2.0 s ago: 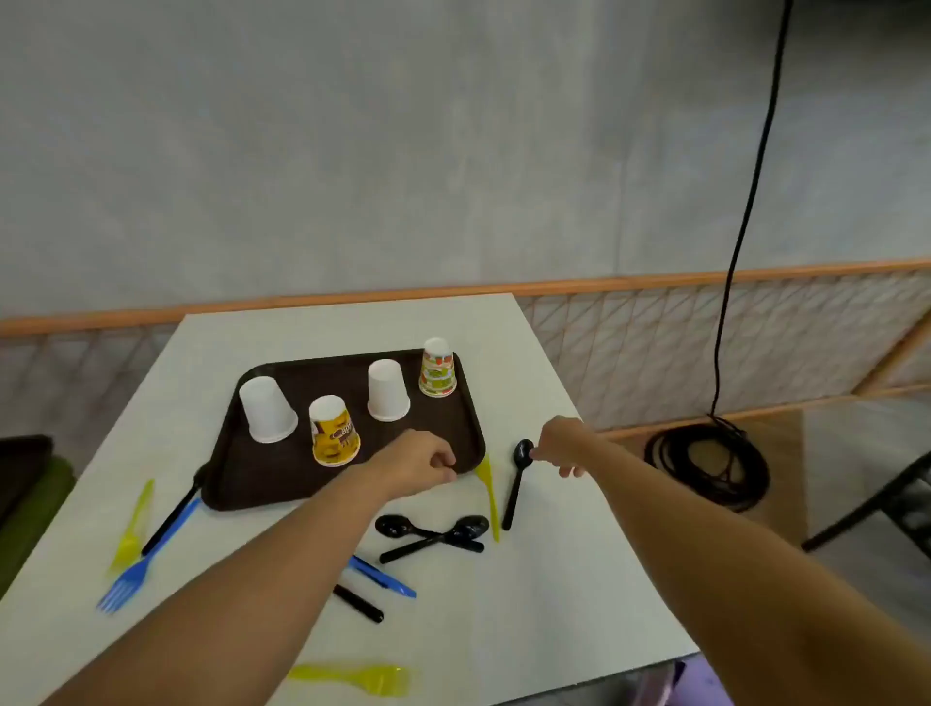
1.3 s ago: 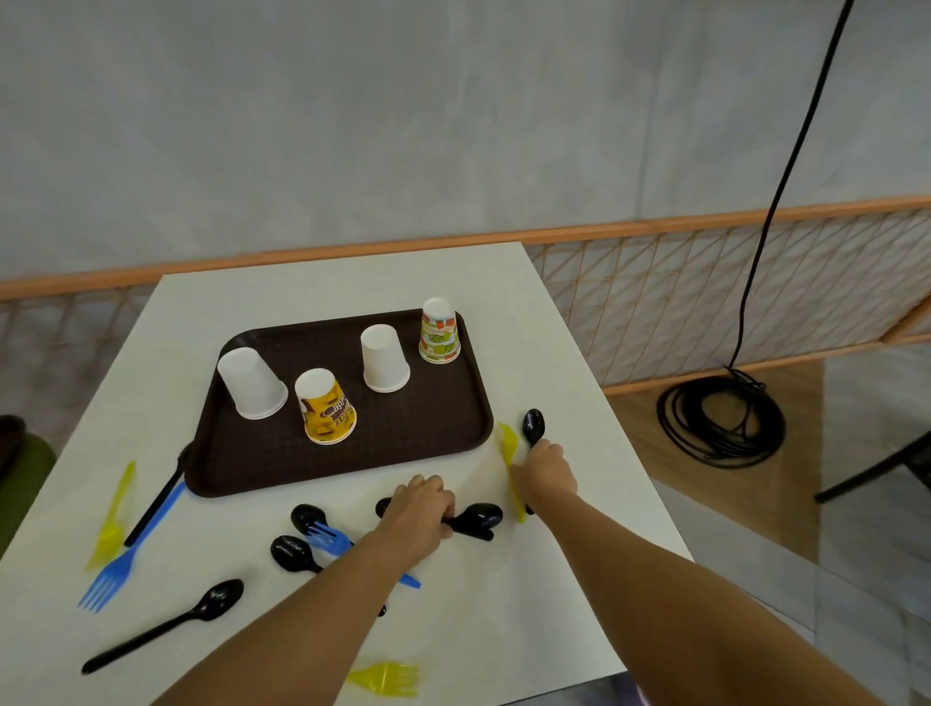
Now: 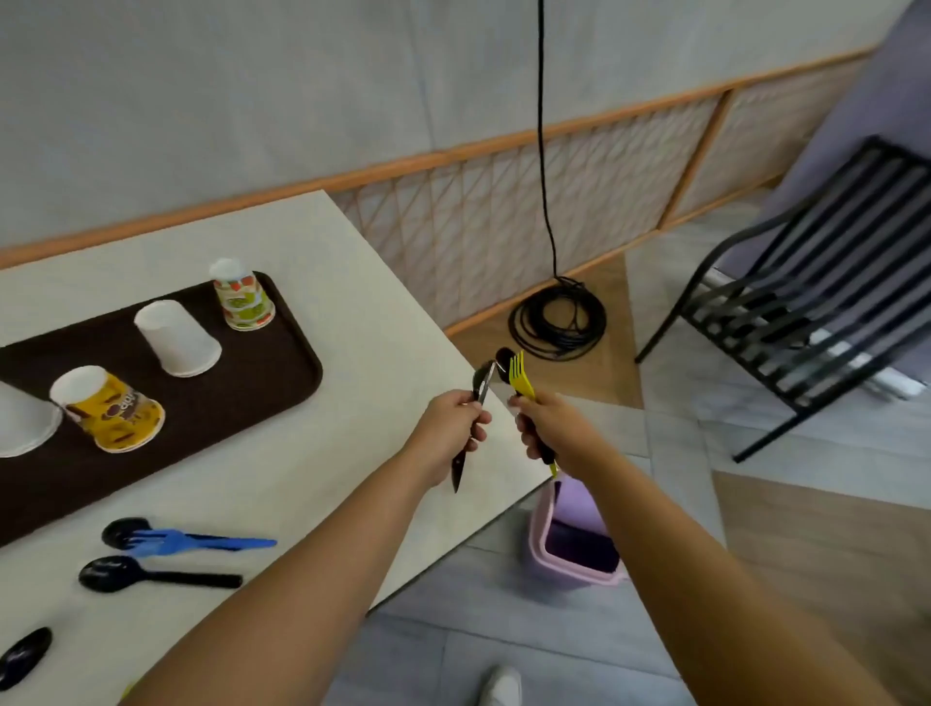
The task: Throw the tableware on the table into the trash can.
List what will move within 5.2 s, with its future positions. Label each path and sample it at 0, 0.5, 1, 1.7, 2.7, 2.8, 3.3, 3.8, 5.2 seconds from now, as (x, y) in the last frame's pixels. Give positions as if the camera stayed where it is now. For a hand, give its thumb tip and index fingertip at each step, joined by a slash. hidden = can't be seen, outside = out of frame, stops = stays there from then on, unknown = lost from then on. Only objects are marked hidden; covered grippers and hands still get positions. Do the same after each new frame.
pair of black plastic spoons: (470, 419) (651, 467) (592, 557) (579, 531) hidden hidden hidden hidden hidden
black spoon and yellow fork bunch: (524, 393) (699, 460) (661, 545) (602, 530) hidden hidden hidden hidden hidden
yellow plastic fork: (241, 641) (241, 641) (241, 641) (241, 641) (241, 641) (241, 641) (241, 641) (241, 641) (118, 585)
two black spoons and blue fork bunch: (175, 553) (175, 553) (175, 553) (175, 553) (175, 553) (175, 553) (175, 553) (175, 553) (203, 503)
left hand: (472, 406)/(486, 402) (644, 460)/(640, 447) (592, 538)/(589, 533) (579, 521)/(580, 523) (654, 406)/(668, 399) (644, 395)/(661, 389) (426, 472)/(438, 462) (196, 668)/(190, 626) (106, 634)/(117, 639)
right hand: (517, 404)/(506, 406) (682, 472)/(669, 475) (649, 556)/(650, 554) (606, 538)/(595, 532) (645, 444)/(638, 453) (641, 427)/(633, 436) (482, 453)/(478, 460) (304, 531)/(307, 536) (233, 533)/(221, 510)

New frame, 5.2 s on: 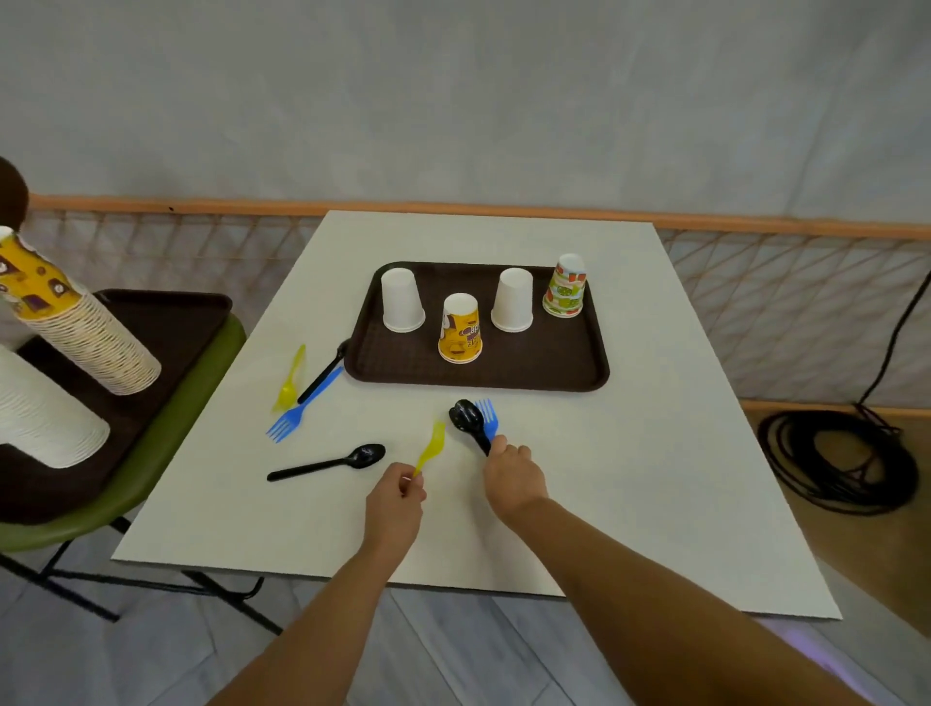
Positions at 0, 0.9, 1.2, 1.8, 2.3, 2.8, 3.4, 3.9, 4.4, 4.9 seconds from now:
yellow plastic fork: (431, 448) (877, 542) outside outside outside hidden hidden hidden hidden hidden
two black spoons and blue fork bunch: (479, 428) outside outside outside outside hidden hidden hidden hidden hidden
left hand: (417, 475)/(423, 483) (871, 570)/(875, 581) outside outside (769, 705)/outside (807, 675)/(817, 683) outside (859, 521)/(878, 531) (467, 476)/(482, 476) (285, 442)/(300, 436)
right hand: (505, 463)/(500, 441) outside outside outside outside outside outside/(929, 694) (874, 536)/(853, 536) (549, 481)/(543, 486) (390, 438)/(386, 437)

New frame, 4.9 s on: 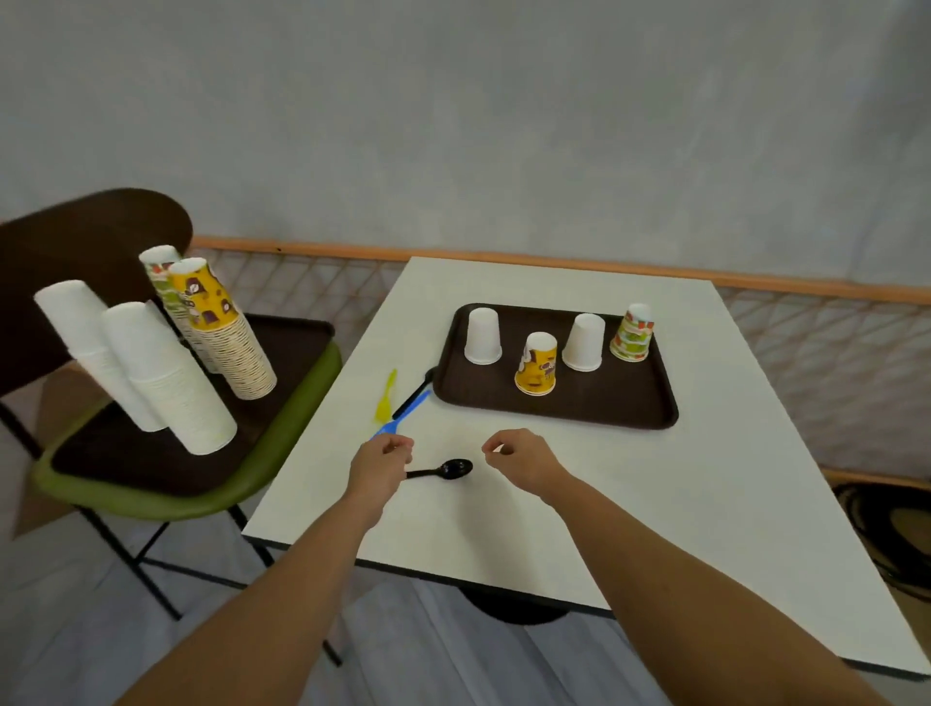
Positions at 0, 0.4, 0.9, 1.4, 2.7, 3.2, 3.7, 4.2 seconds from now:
yellow fork and black spoon bunch: (400, 396) (400, 396) (403, 392) (417, 381) (421, 401) (599, 445) outside outside
black plastic spoon: (433, 472) (415, 474) (428, 436) (441, 401) (478, 409) (674, 475) outside outside
blue plastic fork: (402, 416) (402, 416) (402, 416) (402, 416) (483, 462) (683, 553) outside outside
left hand: (403, 445)/(414, 442) (380, 425)/(386, 429) (391, 391)/(385, 386) (408, 391)/(403, 393) (417, 396)/(419, 400) (603, 452)/(607, 456) outside outside
right hand: (491, 450)/(484, 450) (428, 473)/(419, 455) (443, 439)/(444, 440) (447, 417)/(445, 413) (478, 428)/(478, 433) (672, 498)/(667, 504) outside outside

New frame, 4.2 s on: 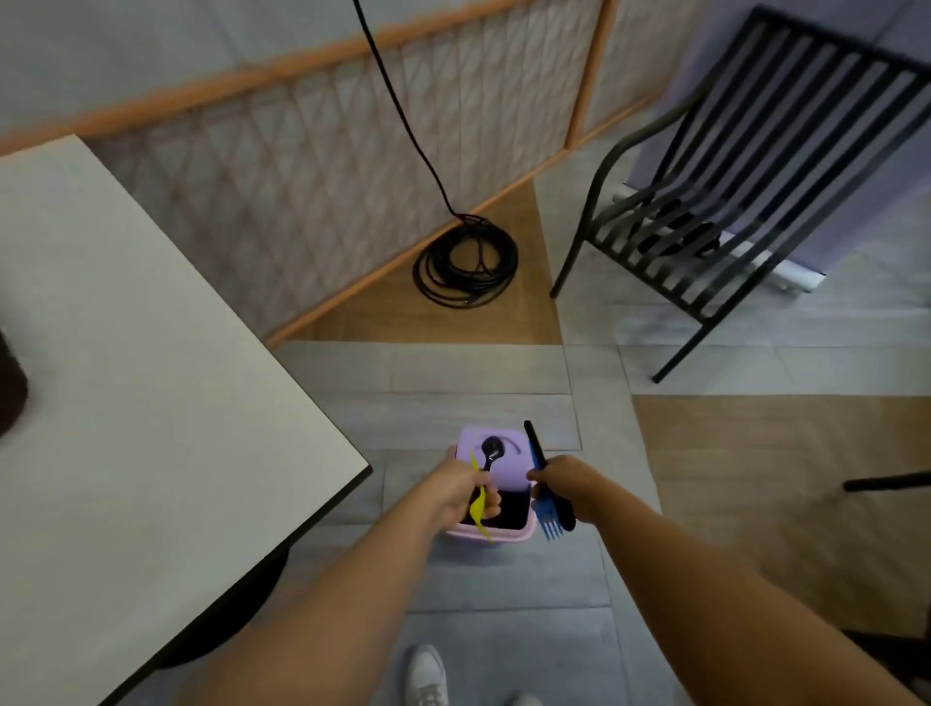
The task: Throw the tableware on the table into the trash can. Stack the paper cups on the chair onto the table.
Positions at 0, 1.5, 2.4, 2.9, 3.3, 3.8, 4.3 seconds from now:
left hand: (480, 482)/(489, 482) (473, 468)/(470, 474) (408, 309)/(417, 306) outside unknown
right hand: (536, 482)/(534, 487) (509, 480)/(501, 487) (430, 344)/(425, 353) outside/(1, 506) outside unknown

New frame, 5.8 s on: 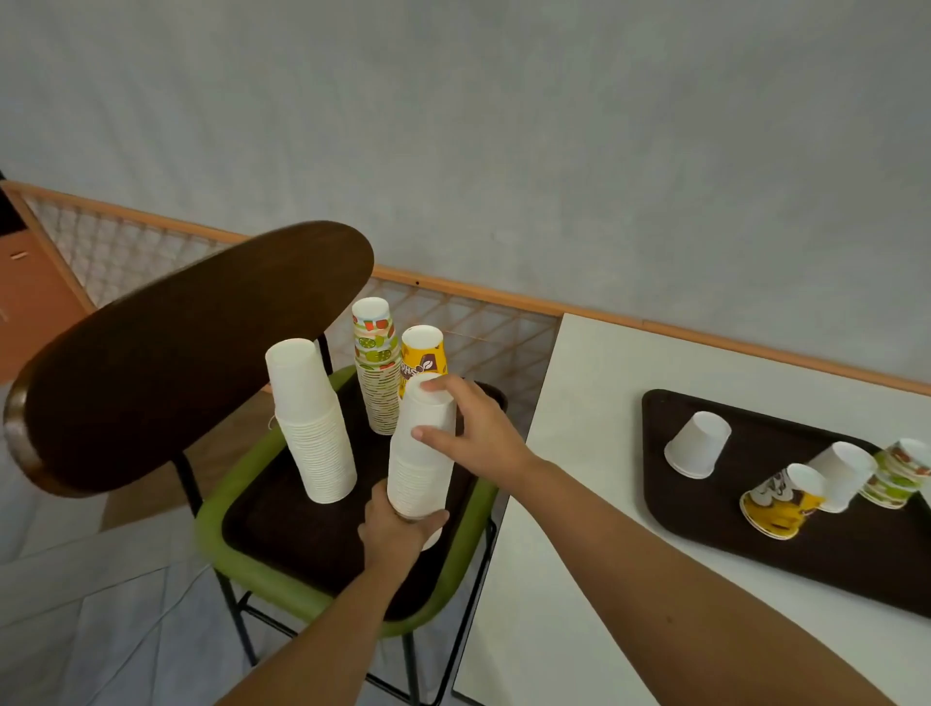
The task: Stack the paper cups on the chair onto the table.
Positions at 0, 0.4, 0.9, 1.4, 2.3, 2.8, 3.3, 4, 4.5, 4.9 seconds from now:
stack of white paper cups: (422, 454) (496, 416) (591, 413) (615, 374) (633, 330) stops
stack of yellow paper cups: (423, 355) (423, 355) (423, 355) (423, 355) (423, 355) (423, 355) (429, 405) (458, 387) (576, 378) (620, 399)
left hand: (451, 515)/(397, 484) (526, 480)/(478, 451) (619, 463)/(569, 433) (640, 426)/(599, 398) (600, 408)/(585, 378) (511, 456)/(510, 454) (443, 475)/(402, 459) (472, 449)/(429, 421) (587, 449)/(552, 416) (632, 456)/(591, 426)
right hand: (412, 427)/(425, 385) (493, 369)/(507, 330) (603, 368)/(618, 327) (627, 348)/(636, 302) (625, 292)/(634, 262) (474, 320)/(471, 286) (423, 366)/(435, 349) (461, 347)/(465, 317) (569, 337)/(587, 301) (619, 360)/(636, 313)

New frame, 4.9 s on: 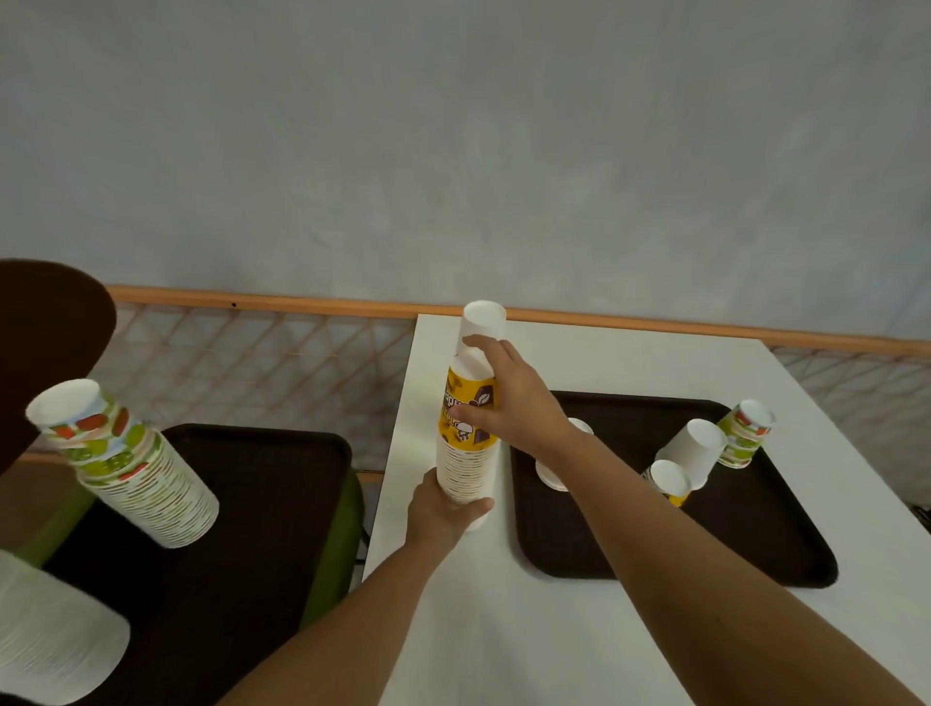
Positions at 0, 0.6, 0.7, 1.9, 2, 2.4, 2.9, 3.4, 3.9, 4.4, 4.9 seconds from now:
stack of yellow paper cups: (468, 437) (485, 432) (485, 434) (485, 423) stops
stack of green patterned paper cups: (127, 466) (127, 466) (127, 466) (109, 463) (109, 462) (119, 455) (167, 445) (341, 493) (550, 587) (607, 612) (608, 618)
left hand: (494, 499)/(449, 466) (501, 495)/(461, 457) (491, 505)/(458, 457) (215, 519)/(140, 534) (216, 512)/(131, 532) (212, 494)/(138, 501) (263, 496)/(196, 485) (414, 552)/(363, 503) (569, 643)/(518, 574) (578, 645)/(524, 565) (380, 623)/(381, 606)
right hand: (450, 403)/(462, 336) (456, 401)/(458, 350) (443, 387)/(449, 343) (95, 457)/(69, 376) (93, 456)/(68, 383) (111, 460)/(102, 399) (142, 427)/(170, 376) (309, 441)/(352, 373) (520, 547)/(526, 461) (553, 552)/(559, 461) (361, 558)/(365, 491)

